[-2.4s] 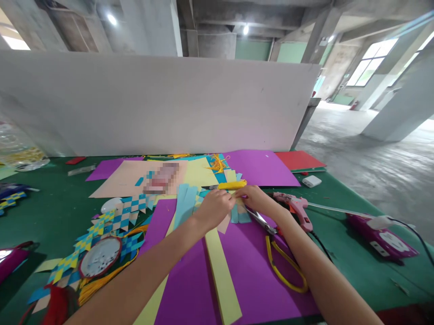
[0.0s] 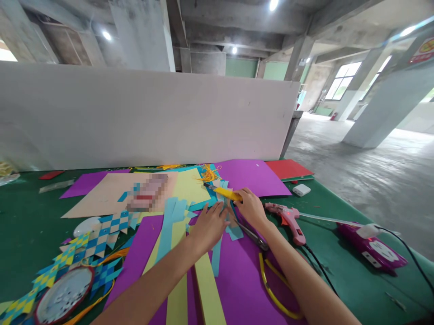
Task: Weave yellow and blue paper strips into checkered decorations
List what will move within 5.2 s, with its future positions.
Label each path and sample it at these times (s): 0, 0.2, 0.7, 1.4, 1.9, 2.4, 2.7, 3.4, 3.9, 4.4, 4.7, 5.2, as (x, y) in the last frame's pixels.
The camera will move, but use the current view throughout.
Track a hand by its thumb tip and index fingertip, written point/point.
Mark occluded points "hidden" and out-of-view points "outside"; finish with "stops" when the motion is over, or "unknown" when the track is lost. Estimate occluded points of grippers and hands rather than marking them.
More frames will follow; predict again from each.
yellow paper strip: (153, 255) (153, 255) (153, 255) (153, 255) (153, 255) (153, 255) (153, 255) outside outside outside stops
yellow paper strip: (178, 293) (178, 293) (178, 293) (178, 293) (178, 293) (178, 293) (178, 293) (178, 293) (178, 293) (177, 309) (185, 313) (177, 286)
yellow paper strip: (207, 284) (207, 284) (207, 284) (207, 284) (207, 284) (199, 282) (202, 294) (203, 275) (202, 275) (193, 287) (198, 276) (191, 263)
left hand: (228, 220)/(230, 210) (230, 212)/(231, 199) (231, 225)/(231, 210) (225, 211)/(225, 202) outside/(215, 309) outside/(225, 321) outside (160, 312)/(165, 277) (165, 303)/(171, 276) (189, 265)/(197, 247) (203, 294)/(205, 251) (193, 285)/(197, 249)
right hand: (238, 200)/(233, 194) (239, 201)/(233, 195) (238, 200)/(234, 194) (238, 200)/(234, 193) (225, 217)/(218, 213) (245, 319)/(227, 287) (233, 312)/(220, 282) (209, 275)/(208, 259) (211, 276)/(204, 265) (205, 268)/(198, 262) (223, 227)/(219, 224) (224, 199)/(226, 198)

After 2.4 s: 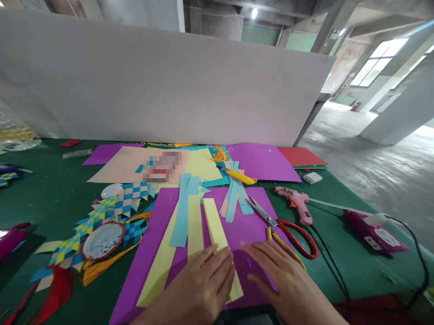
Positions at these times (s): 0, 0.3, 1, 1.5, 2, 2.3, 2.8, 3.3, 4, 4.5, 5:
red and yellow scissors: (275, 226) (275, 226) (275, 226) (275, 226) (275, 226) (275, 226) (275, 226) (268, 222) (249, 199) (224, 187) (224, 187)
yellow paper strip: (161, 260) (161, 260) (167, 272) (179, 271) (178, 279) stops
yellow paper strip: (195, 230) (195, 230) (195, 230) (195, 230) (197, 258) (202, 262) (195, 243) stops
yellow paper strip: (220, 239) (226, 247) (220, 237) (218, 237) (212, 244) (214, 238) (207, 227) stops
left hand: (227, 284)/(238, 270) (234, 310)/(248, 293) (182, 260)/(185, 235) (186, 254)/(189, 236) (208, 227)/(213, 214) (218, 251)/(219, 219) (209, 244)/(211, 217) stops
right hand: (255, 271)/(241, 247) (247, 265)/(234, 243) (223, 238)/(220, 226) (223, 239)/(217, 230) (220, 232)/(212, 227) (238, 200)/(233, 198) (235, 178)/(236, 177) (261, 224)/(268, 220) (249, 201)/(247, 204) (228, 169)/(233, 170) (237, 160)/(239, 161)

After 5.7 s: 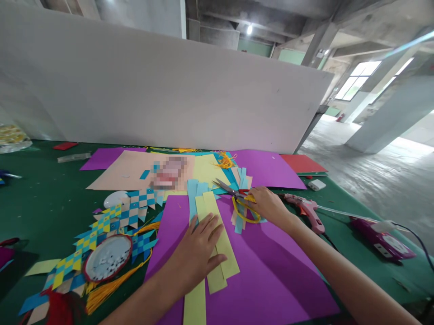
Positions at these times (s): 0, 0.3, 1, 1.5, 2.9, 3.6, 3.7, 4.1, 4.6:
yellow utility knife: (250, 198) (255, 183) (263, 236) (266, 283) (252, 277) (252, 268) (252, 268) (254, 276) (250, 268)
red and yellow scissors: (239, 197) (242, 186) stops
yellow paper strip: (214, 257) (214, 257) (211, 259) (209, 244) (210, 243) (210, 243) (210, 243) (212, 252) (214, 254)
yellow paper strip: (225, 239) (225, 239) (222, 236) (220, 226) (220, 224) (220, 224) (220, 224) (224, 233) (225, 236)
left hand: (227, 256)/(226, 228) (226, 256)/(226, 228) (224, 246)/(225, 223) (222, 241)/(221, 219) (222, 242)/(222, 219) (223, 242)/(222, 218) (222, 242)/(222, 218) (228, 252)/(226, 224) (231, 256)/(227, 225)
right hand: (250, 201)/(251, 200) (257, 187)/(253, 185) (260, 241)/(253, 220) (274, 291)/(253, 273) (258, 287)/(249, 265) (256, 274)/(247, 254) (257, 275)/(247, 254) (260, 286)/(250, 263) (253, 277)/(246, 255)

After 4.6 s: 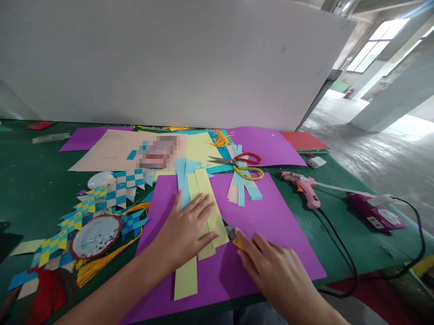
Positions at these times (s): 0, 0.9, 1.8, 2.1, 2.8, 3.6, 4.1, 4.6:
yellow utility knife: (239, 244) (236, 240) (231, 204) (244, 223) (267, 263) (266, 271) (277, 269) (276, 280)
yellow paper strip: (203, 231) (206, 253) stops
yellow paper strip: (215, 214) (220, 230) (218, 227) stops
left hand: (221, 232)/(218, 203) (225, 241)/(217, 220) (224, 245)/(215, 203) (224, 243)/(214, 202) (226, 263)/(218, 204) (224, 235)/(217, 203) (226, 242)/(216, 203) (225, 240)/(216, 202)
right hand: (243, 250)/(237, 231) (241, 247)/(235, 227) (234, 209)/(231, 197) (247, 227)/(240, 214) (272, 264)/(253, 253) (275, 271)/(253, 260) (285, 272)/(263, 260) (285, 286)/(262, 272)

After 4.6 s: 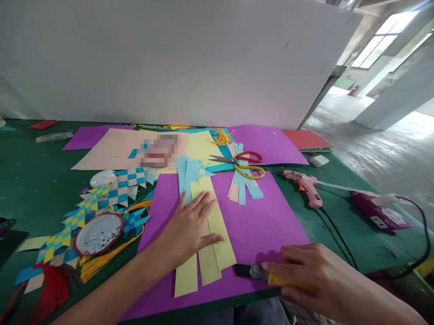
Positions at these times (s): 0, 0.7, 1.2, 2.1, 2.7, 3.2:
yellow utility knife: (277, 279) (250, 241) (237, 217) (226, 199) (226, 188) hidden
yellow paper strip: (186, 273) (186, 273) (186, 273) (186, 273) (186, 273) (189, 251)
left hand: (226, 239)/(217, 201) (224, 236)/(216, 200) (223, 236)/(216, 199) (224, 237)/(218, 198) (224, 235)/(217, 200) (209, 209)/(204, 187)
right hand: (286, 285)/(262, 270) (254, 247)/(241, 235) (241, 221)/(233, 212) (226, 200)/(223, 193) (226, 190)/(225, 183) unknown

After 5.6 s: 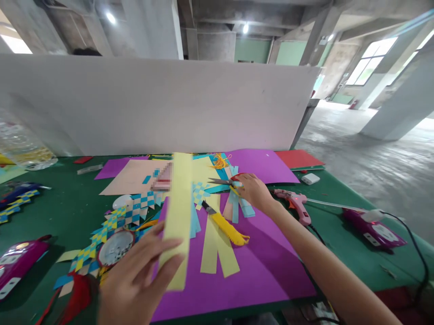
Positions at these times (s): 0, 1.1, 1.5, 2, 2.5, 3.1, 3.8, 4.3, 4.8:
yellow utility knife: (227, 227) (227, 227) (227, 227) (227, 227) (230, 215) (229, 208) stops
red and yellow scissors: (233, 183) (237, 172) (235, 179) stops
yellow paper strip: hidden (238, 192) (221, 179) stops
yellow paper strip: (210, 244) (210, 244) (210, 244) (210, 244) (205, 238) (203, 227) (208, 201) (206, 221) hidden
bunch of light blue paper strips: (194, 219) (194, 219) (194, 219) (189, 214) (182, 193) (182, 193) (182, 193) (184, 200) (185, 209)
right hand: (239, 188)/(234, 181) (246, 180)/(247, 177) (241, 186)/(243, 184) (225, 200)/(229, 200) (226, 211)/(236, 216) (204, 252)/(205, 220) (218, 215)/(212, 203) (212, 232)/(209, 209) unknown

